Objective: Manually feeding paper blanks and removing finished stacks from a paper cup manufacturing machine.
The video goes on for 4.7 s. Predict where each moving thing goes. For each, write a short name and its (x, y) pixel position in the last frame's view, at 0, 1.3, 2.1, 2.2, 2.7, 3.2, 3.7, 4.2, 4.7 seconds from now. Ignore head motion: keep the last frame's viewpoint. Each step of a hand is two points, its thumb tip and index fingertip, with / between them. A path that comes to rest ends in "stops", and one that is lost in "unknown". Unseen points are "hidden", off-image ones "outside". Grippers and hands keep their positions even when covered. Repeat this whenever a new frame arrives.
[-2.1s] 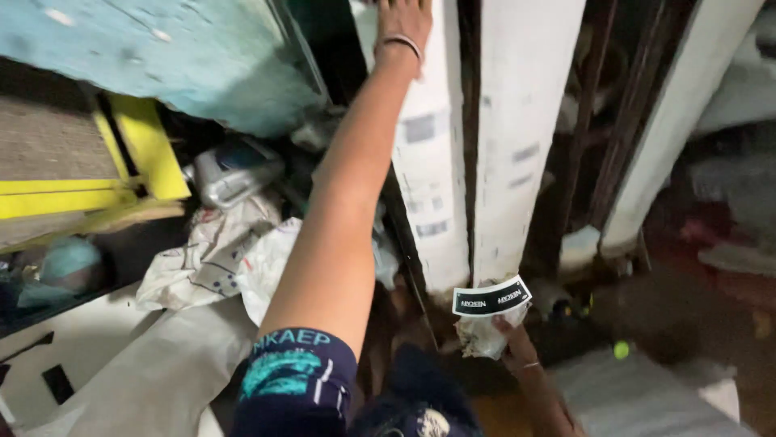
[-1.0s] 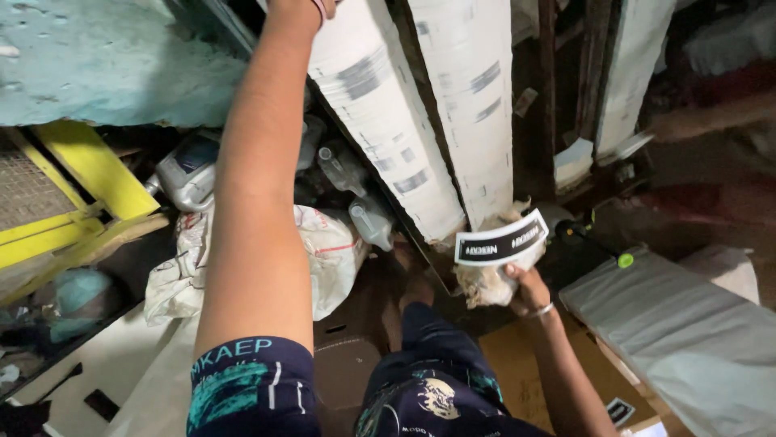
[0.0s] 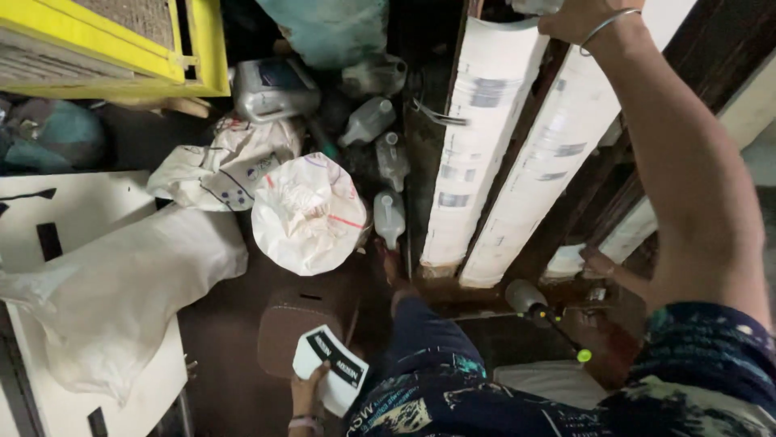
thick stack of Nescafe paper blanks: (330, 368) outside outside outside outside outside outside outside outside
left hand: (328, 362)/(316, 355) outside/(279, 425) outside outside outside outside outside outside outside
right hand: (537, 30)/(558, 1) outside/(272, 413) outside outside outside outside outside outside outside

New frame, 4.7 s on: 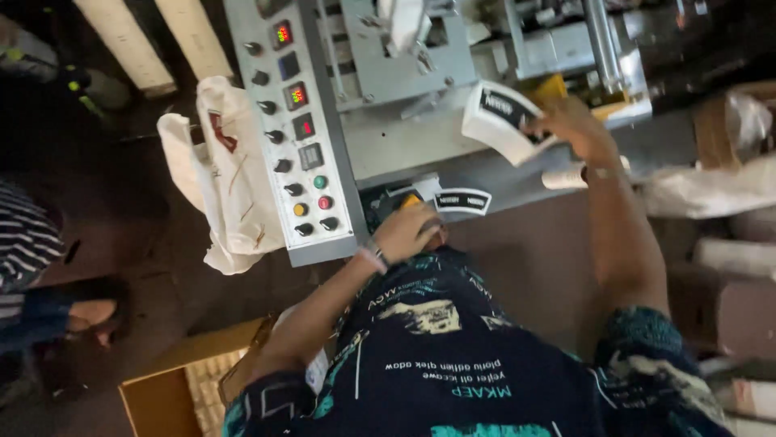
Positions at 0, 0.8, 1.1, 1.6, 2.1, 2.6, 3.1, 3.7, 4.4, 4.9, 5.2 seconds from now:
thick stack of Nescafe paper blanks: (507, 121) (520, 105) stops
thin bundle of Nescafe paper blanks: hidden (608, 50) (473, 149) (433, 150) (418, 144) (431, 135) (441, 133) stops
left hand: (435, 229)/(437, 222) (512, 143)/(502, 115) (482, 129)/(457, 100) (460, 135)/(451, 145) (436, 129)/(424, 126) (433, 129)/(423, 105) (492, 187)/(480, 163) (501, 165)/(487, 128) (417, 132)/(417, 127) (444, 130)/(423, 98) (456, 171)/(472, 127)
right hand: (523, 130)/(529, 95) (573, 109)/(580, 95) (471, 203)/(472, 179) (462, 177)/(470, 181) (445, 187)/(438, 160) (450, 165)/(449, 144) (553, 116)/(564, 103) (475, 192)/(479, 181) (438, 191)/(439, 167) (449, 164)/(447, 149) (509, 131)/(529, 112)

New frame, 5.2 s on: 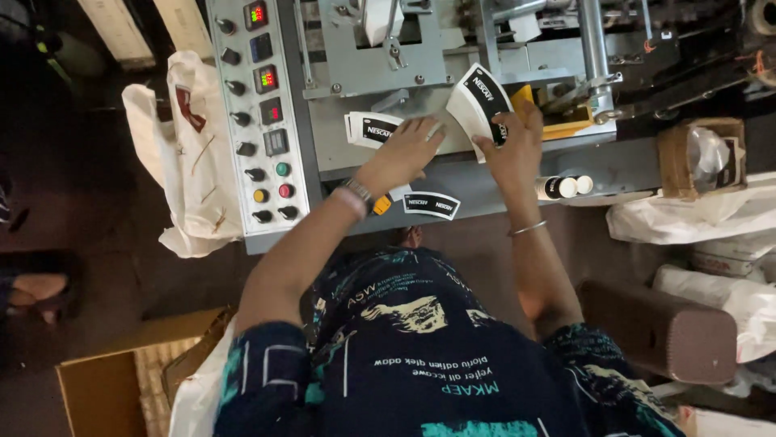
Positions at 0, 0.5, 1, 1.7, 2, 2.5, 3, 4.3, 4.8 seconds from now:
left hand: (421, 174)/(440, 131) (485, 133)/(472, 79) (440, 127)/(425, 115) (378, 117)/(377, 119) (397, 116)/(389, 81) (396, 173)/(422, 135) (442, 119)/(437, 90) (431, 161)/(430, 144) (555, 198)/(550, 192)
right hand: (475, 139)/(495, 122) (471, 170)/(481, 157) (431, 176)/(441, 177) (394, 191)/(402, 175) (403, 171)/(410, 157) (484, 137)/(500, 120) (413, 194)/(422, 169) unknown

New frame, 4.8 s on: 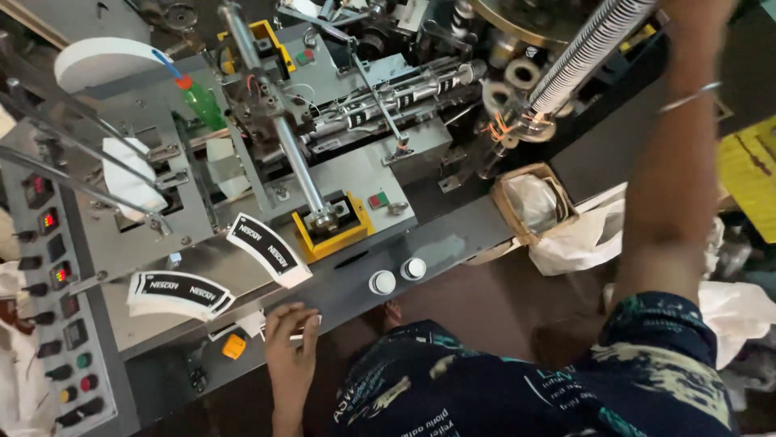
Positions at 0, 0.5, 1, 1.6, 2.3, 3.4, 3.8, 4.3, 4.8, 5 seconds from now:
short stack of paper cups: (413, 269) (413, 269) (413, 269) (413, 269) (413, 269) (413, 269) (443, 309) (477, 334) (440, 356) (437, 347)
long stack of paper cups: (588, 51) (602, 26) (464, 270) (547, 175) (477, 306) (441, 231) (436, 251) (473, 241) (412, 271) (405, 269)
stack of paper cups: hidden hidden hidden hidden (585, 123) (415, 181) stops
left hand: (312, 320)/(311, 313) (389, 365)/(380, 349) (518, 385)/(512, 273) (529, 283)/(512, 262) (512, 311)/(502, 281) (424, 341)/(432, 328) (440, 338)/(433, 324) (502, 334)/(454, 308) (467, 365)/(426, 356) (464, 358)/(426, 349)

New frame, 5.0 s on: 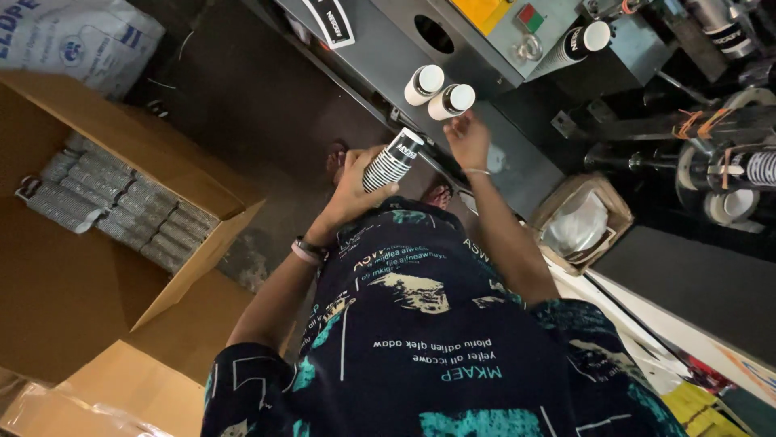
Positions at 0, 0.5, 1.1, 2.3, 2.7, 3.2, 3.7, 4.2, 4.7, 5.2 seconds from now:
short stack of paper cups: (392, 161) (570, 129) (593, 31) hidden hidden hidden hidden hidden hidden hidden
stack of paper cups: (576, 46) (576, 46) (553, 58) (482, 124) (484, 117) stops
stack of paper cups: hidden hidden hidden (426, 168) (447, 175) (426, 166) (533, 151) (508, 138) stops
long stack of paper cups: hidden hidden hidden hidden hidden hidden hidden outside outside (514, 129)
left hand: (396, 190)/(386, 148) (434, 129)/(450, 142) (384, 172)/(391, 176) (421, 191)/(417, 148) (437, 197)/(437, 157) (416, 202)/(414, 158) (411, 163)/(410, 155) (350, 185)/(346, 187) (438, 116)/(444, 105) (434, 3)/outside
right hand: (461, 118)/(460, 113) (539, 130)/(561, 114) (517, 82)/(530, 65) (470, 134)/(490, 116) (473, 161)/(478, 147) (481, 149)/(505, 123) (488, 157)/(519, 136) (708, 182)/(745, 202) outside (606, 213)/(679, 179)

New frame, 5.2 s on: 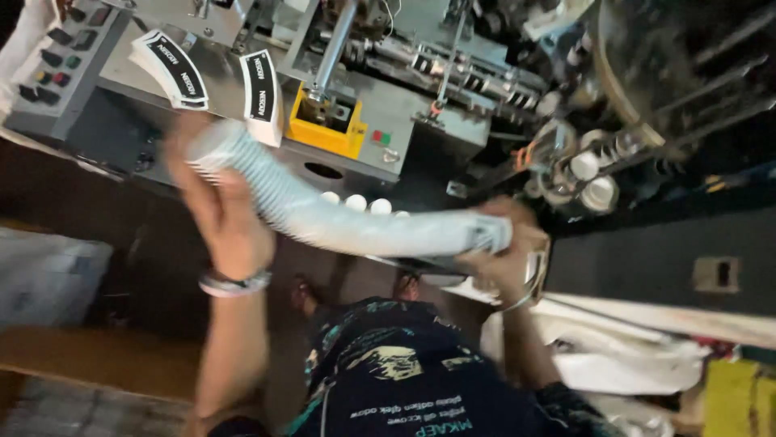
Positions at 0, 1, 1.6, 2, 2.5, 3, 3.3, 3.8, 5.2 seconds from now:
long stack of paper cups: (346, 225) (383, 266) (407, 228) (419, 229) (384, 240) (386, 254) (446, 238) (404, 264) (337, 278)
stack of paper cups: hidden (438, 143) (413, 153) stops
left hand: (247, 179)/(227, 146) (380, 318)/(378, 275) (385, 272)/(365, 233) (392, 265)/(375, 226) (390, 263)/(376, 228) (367, 256)/(386, 240) (374, 265)/(395, 253) (396, 293)/(391, 248) (343, 304)/(334, 278)
right hand: (460, 249)/(491, 206) (419, 159)/(428, 145) (422, 241)/(422, 201) (417, 250)/(430, 199) (457, 223)/(479, 189) (536, 220)/(559, 204) (447, 262)/(464, 196) (417, 265)/(415, 252) (391, 227)/(402, 205)

